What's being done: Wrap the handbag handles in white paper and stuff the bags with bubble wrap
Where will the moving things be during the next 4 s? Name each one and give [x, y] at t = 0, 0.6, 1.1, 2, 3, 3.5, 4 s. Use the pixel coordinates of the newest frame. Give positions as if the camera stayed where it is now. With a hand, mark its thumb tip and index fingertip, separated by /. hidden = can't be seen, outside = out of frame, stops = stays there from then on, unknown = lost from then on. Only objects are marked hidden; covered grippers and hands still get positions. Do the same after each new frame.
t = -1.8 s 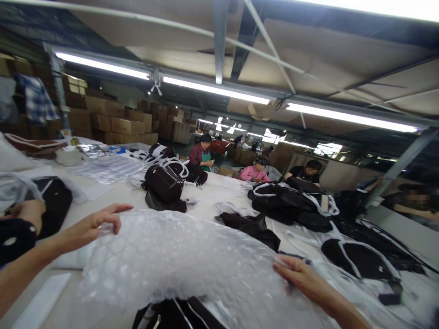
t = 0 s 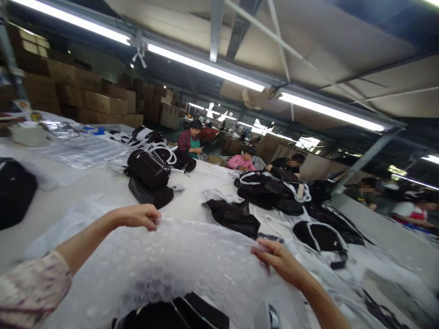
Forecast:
bubble wrap sheet: [192, 265] [177, 250] [203, 256] [189, 252] [230, 266] [234, 245] [210, 254]
left hand: [153, 227]/[152, 229] [208, 225]/[208, 233] [181, 210]/[179, 211] [238, 244]/[242, 246] [184, 252]/[199, 216] [153, 236]/[144, 241] [192, 247]/[197, 260]
right hand: [251, 247]/[259, 259] [248, 271]/[242, 251] [268, 263]/[274, 278] [262, 270]/[256, 279] [277, 273]/[274, 271] unknown

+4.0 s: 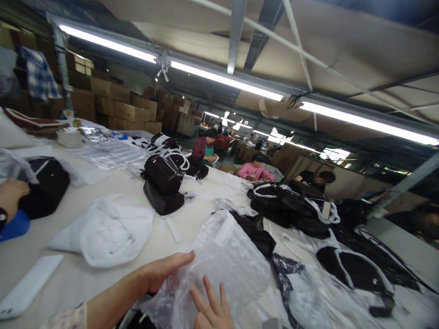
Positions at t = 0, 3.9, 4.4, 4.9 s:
bubble wrap sheet: [216, 270] outside outside outside
black handbag with white-wrapped handles: [137, 318] [151, 286] [150, 283] [150, 280]
right hand: [199, 310]/[190, 323] outside unknown

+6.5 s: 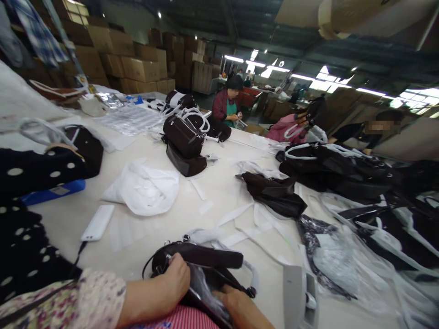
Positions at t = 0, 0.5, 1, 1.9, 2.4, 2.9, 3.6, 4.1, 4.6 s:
black handbag with white-wrapped handles: [199, 279] [200, 282] [192, 279] [200, 285] [193, 273] [195, 271] [189, 263] [173, 257] [173, 255]
left hand: [180, 291]/[184, 283] [199, 262]/[207, 259] [179, 243]/[187, 231] [170, 241]/[169, 246] [154, 218]/[154, 223] [192, 224]/[188, 218] unknown

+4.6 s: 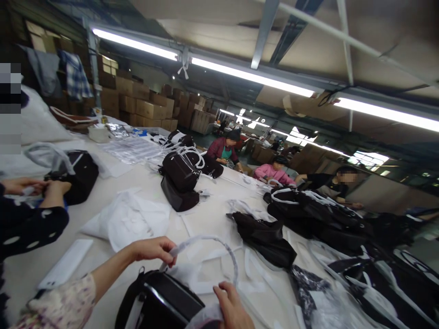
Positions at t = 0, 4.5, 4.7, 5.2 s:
black handbag with white-wrapped handles: [161, 306] [148, 303] [150, 306] [159, 305]
left hand: [170, 266]/[173, 267] [221, 247]/[217, 256] [220, 248]/[217, 258] [222, 262]/[226, 276]

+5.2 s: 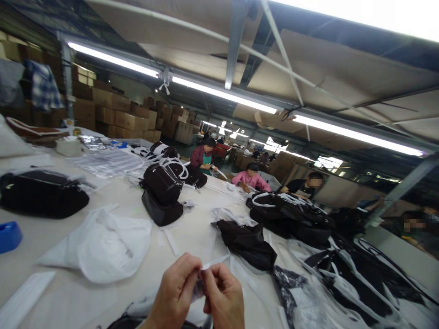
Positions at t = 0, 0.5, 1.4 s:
black handbag with white-wrapped handles: [134, 322] [131, 318] [123, 327]
right hand: [203, 264]/[203, 285] [202, 268]/[199, 275] [224, 213]/[220, 221]

